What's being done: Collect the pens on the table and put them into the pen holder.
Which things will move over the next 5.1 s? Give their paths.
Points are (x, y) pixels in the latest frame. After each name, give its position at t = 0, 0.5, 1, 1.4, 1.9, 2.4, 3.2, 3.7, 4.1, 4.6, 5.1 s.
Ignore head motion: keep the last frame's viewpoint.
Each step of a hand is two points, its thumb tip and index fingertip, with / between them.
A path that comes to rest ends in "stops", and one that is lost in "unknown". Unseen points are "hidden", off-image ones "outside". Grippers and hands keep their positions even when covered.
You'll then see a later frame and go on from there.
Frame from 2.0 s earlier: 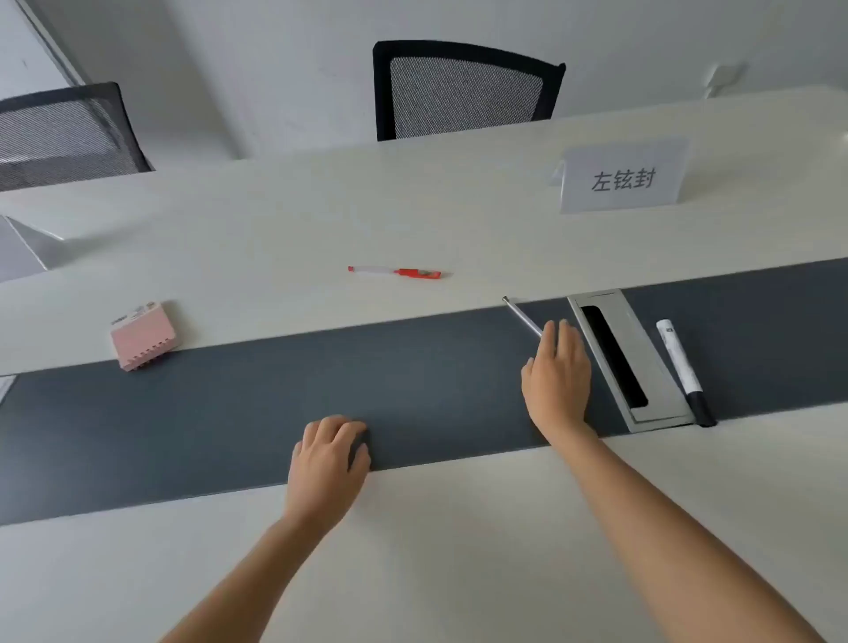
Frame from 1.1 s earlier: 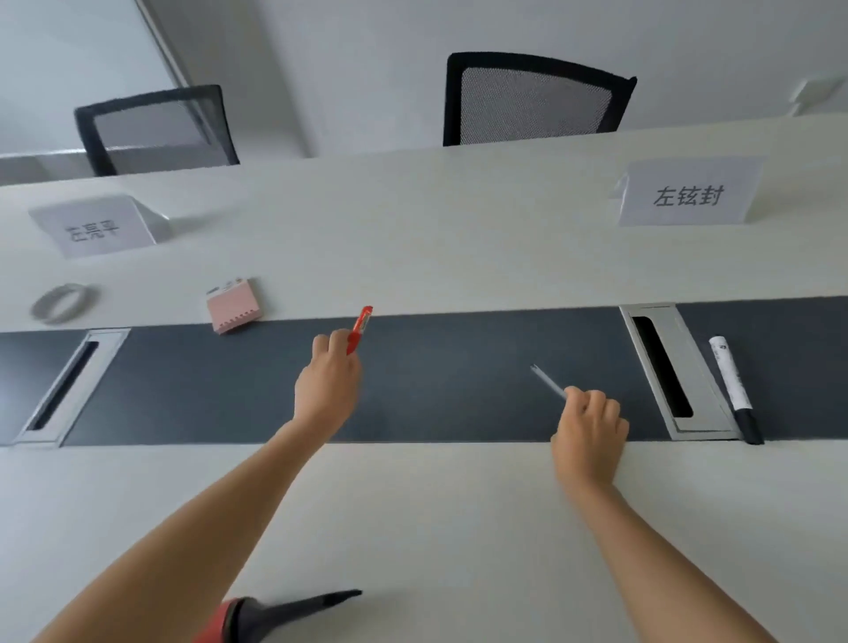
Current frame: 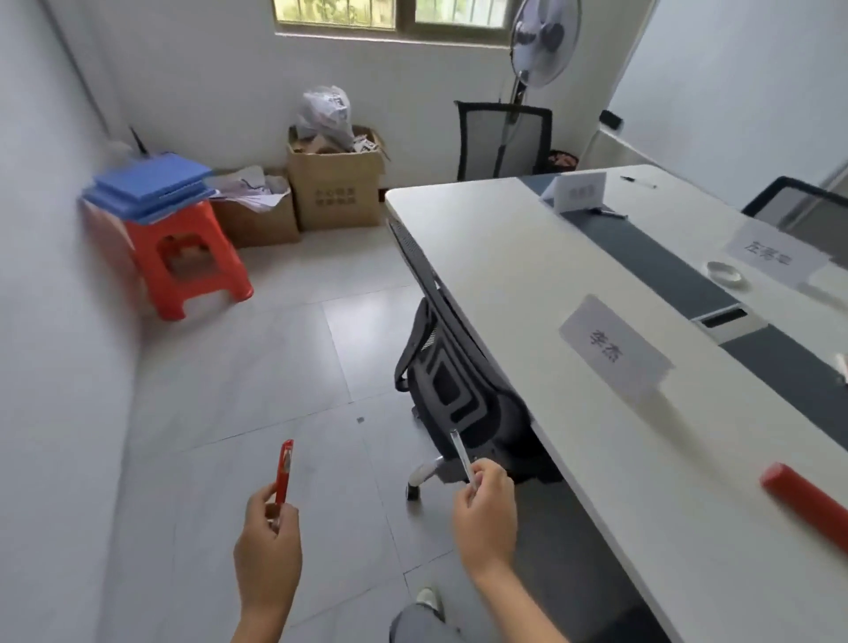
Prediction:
red pen: (281, 485) (168, 348) (124, 240) (175, 162) (290, 114) (321, 85) (421, 79) (504, 91) (569, 103) (596, 121) (639, 159)
clear pen with black ends: (468, 468) (299, 343) (235, 269) (262, 226) (348, 158) (367, 138) (456, 115) (523, 125) (577, 104) (575, 128) (566, 145)
left hand: (290, 504)/(285, 483) (180, 375)/(182, 365) (135, 265)/(137, 265) (184, 188)/(191, 190) (294, 141)/(298, 139) (323, 107)/(326, 106) (417, 98)/(420, 98) (499, 108)/(503, 110) (565, 117)/(570, 122) (590, 135)/(599, 140) (627, 171)/(637, 176)
right hand: (472, 485)/(468, 471) (305, 351)/(302, 345) (240, 270)/(237, 268) (262, 227)/(265, 229) (346, 161)/(348, 161) (365, 140)/(367, 142) (454, 115)/(457, 118) (517, 125)/(520, 128) (572, 103)/(576, 106) (572, 130)/(575, 127) (562, 145)/(568, 144)

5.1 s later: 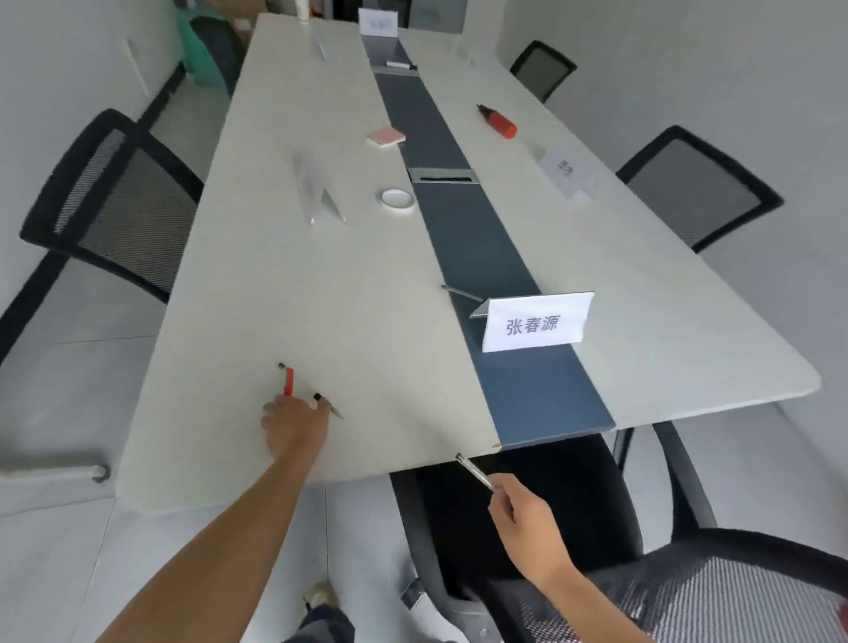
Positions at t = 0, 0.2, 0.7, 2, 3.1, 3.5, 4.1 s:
red pen: (288, 390) (294, 369) (260, 391) (215, 400) outside outside outside
clear pen with black ends: (486, 483) (458, 490) (418, 411) (460, 293) outside outside outside
clear pen with black grip: (310, 391) (313, 382) (272, 377) (228, 387) outside outside outside
gray translucent pen: (464, 293) (464, 293) (464, 293) (464, 286) outside outside outside
left hand: (320, 399)/(277, 405) (323, 390)/(282, 383) (258, 404)/(242, 393) (223, 412)/(229, 397) outside outside outside
right hand: (495, 491)/(478, 489) (469, 500)/(458, 487) (426, 417)/(420, 407) (468, 292)/(469, 291) outside outside outside

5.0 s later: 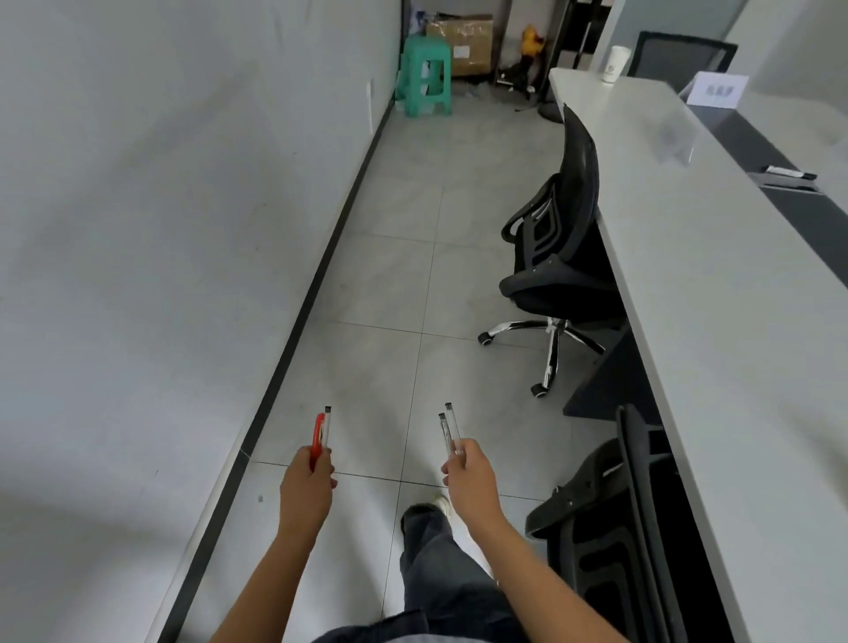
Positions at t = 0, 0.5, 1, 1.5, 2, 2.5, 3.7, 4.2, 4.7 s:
red pen: (315, 448) (370, 319) (365, 229) (395, 169) (415, 94) (407, 80) (404, 22) (418, 10) (439, 5)
clear pen with black ends: (450, 445) (464, 307) (468, 231) (477, 171) (484, 105) (467, 86) (443, 27) (454, 15) (475, 10)
clear pen with black grip: (326, 435) (376, 313) (369, 227) (399, 168) (418, 94) (408, 80) (406, 23) (421, 10) (442, 5)
gray translucent pen: (457, 436) (468, 301) (471, 226) (481, 168) (487, 102) (469, 84) (444, 26) (455, 14) (477, 9)
left hand: (326, 446)/(335, 455) (376, 319)/(380, 323) (370, 224)/(371, 233) (400, 163)/(403, 172) (420, 92)/(423, 99) (410, 76)/(411, 85) (407, 21)/(409, 25) (421, 7)/(423, 11) (442, 2)/(444, 3)
right hand: (454, 451)/(443, 451) (467, 312)/(459, 311) (470, 236)/(464, 235) (479, 179)/(475, 173) (486, 113)/(482, 107) (469, 91)/(466, 87) (444, 28)/(441, 29) (456, 15)/(453, 16) (476, 11)/(473, 11)

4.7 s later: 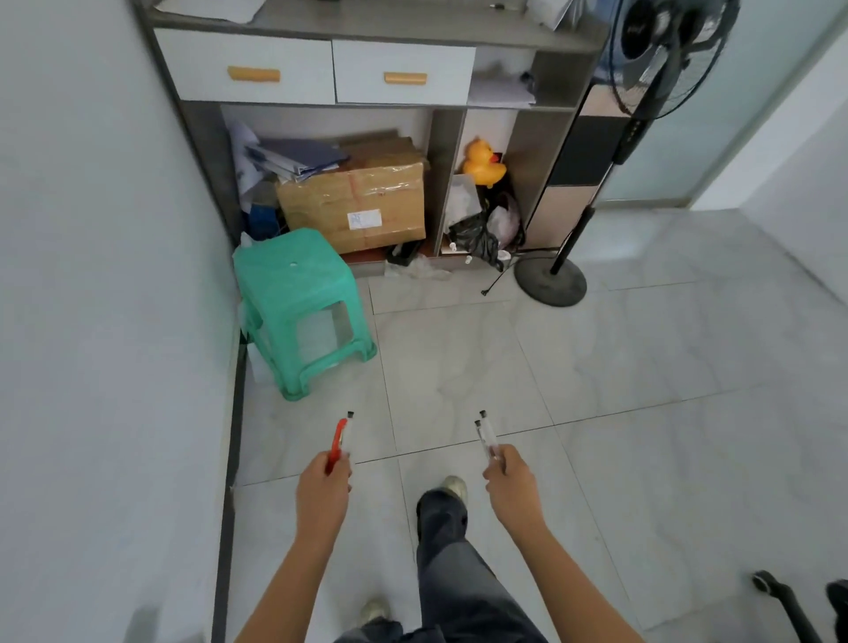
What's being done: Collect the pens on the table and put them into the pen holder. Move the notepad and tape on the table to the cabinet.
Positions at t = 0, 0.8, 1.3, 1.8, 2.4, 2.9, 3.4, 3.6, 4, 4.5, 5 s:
red pen: (335, 451) (366, 261) (348, 142) (317, 12) outside outside outside stops
clear pen with black ends: (489, 449) (474, 241) (437, 123) (424, 9) outside outside outside outside outside stops
clear pen with black grip: (344, 441) (377, 245) (355, 125) outside outside outside outside outside outside outside hidden
gray translucent pen: (494, 441) (479, 226) (439, 107) outside outside outside outside outside outside outside hidden
left hand: (344, 451)/(355, 459) (377, 248)/(383, 256) (357, 128)/(364, 124) outside outside outside outside (310, 11)/(301, 25) (309, 12)/(304, 28) (324, 6)/(318, 4) (403, 27)/(400, 28)
right hand: (495, 457)/(485, 461) (476, 241)/(471, 246) (439, 130)/(434, 127) (423, 16)/(419, 17) outside outside outside outside outside (370, 8)/outside (453, 56)/(458, 61)

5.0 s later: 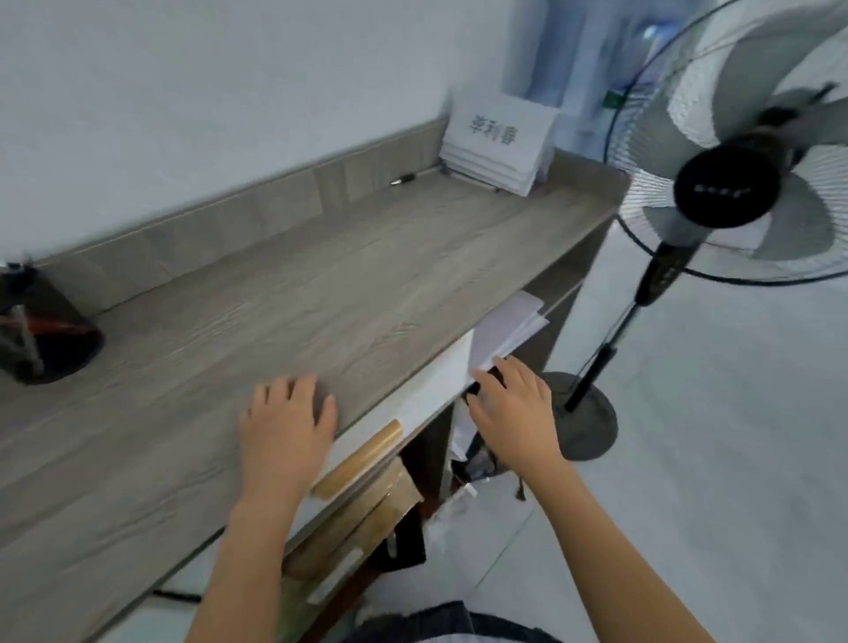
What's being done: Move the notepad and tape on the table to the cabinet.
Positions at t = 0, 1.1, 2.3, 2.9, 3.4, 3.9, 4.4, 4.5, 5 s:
left hand: (326, 392)/(309, 377) outside unknown
right hand: (469, 394)/(470, 381) outside unknown

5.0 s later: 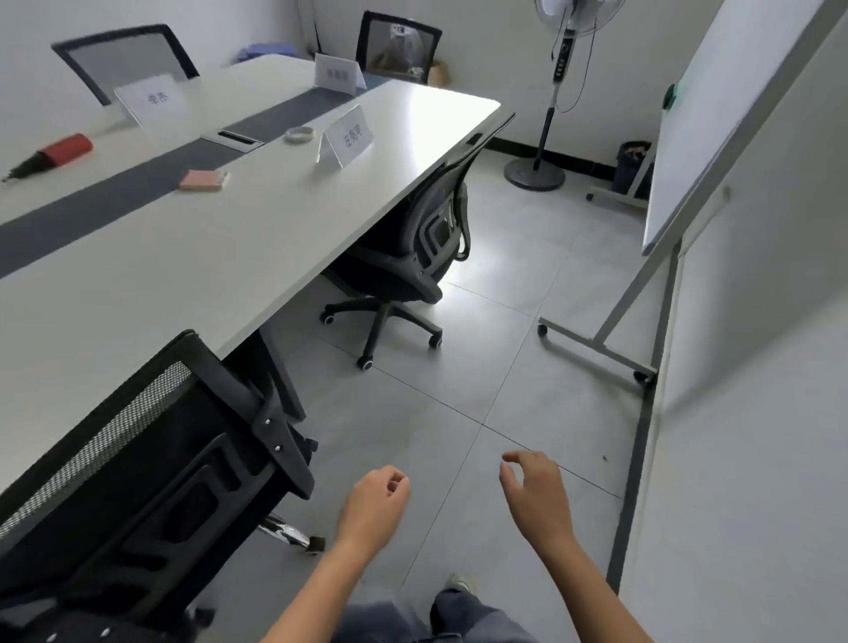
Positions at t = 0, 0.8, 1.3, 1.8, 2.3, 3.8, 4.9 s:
pink spiral notepad: (204, 180) (204, 180) (204, 180) (204, 180) (204, 180) (242, 265) (433, 443)
white tape roll: (299, 134) (299, 134) (299, 134) (299, 134) (301, 134) (258, 248) (329, 420)
left hand: (402, 481)/(408, 492) (341, 285)/(349, 290) (271, 246)/(268, 250) (251, 240)/(237, 244) (254, 223)/(245, 232) (268, 257)/(213, 267) (440, 409)/(429, 492)
right hand: (506, 461)/(502, 453) (429, 297)/(425, 296) (366, 249)/(363, 250) (300, 185)/(297, 190) (291, 128)/(295, 130) (298, 247)/(272, 228) (387, 402)/(379, 399)

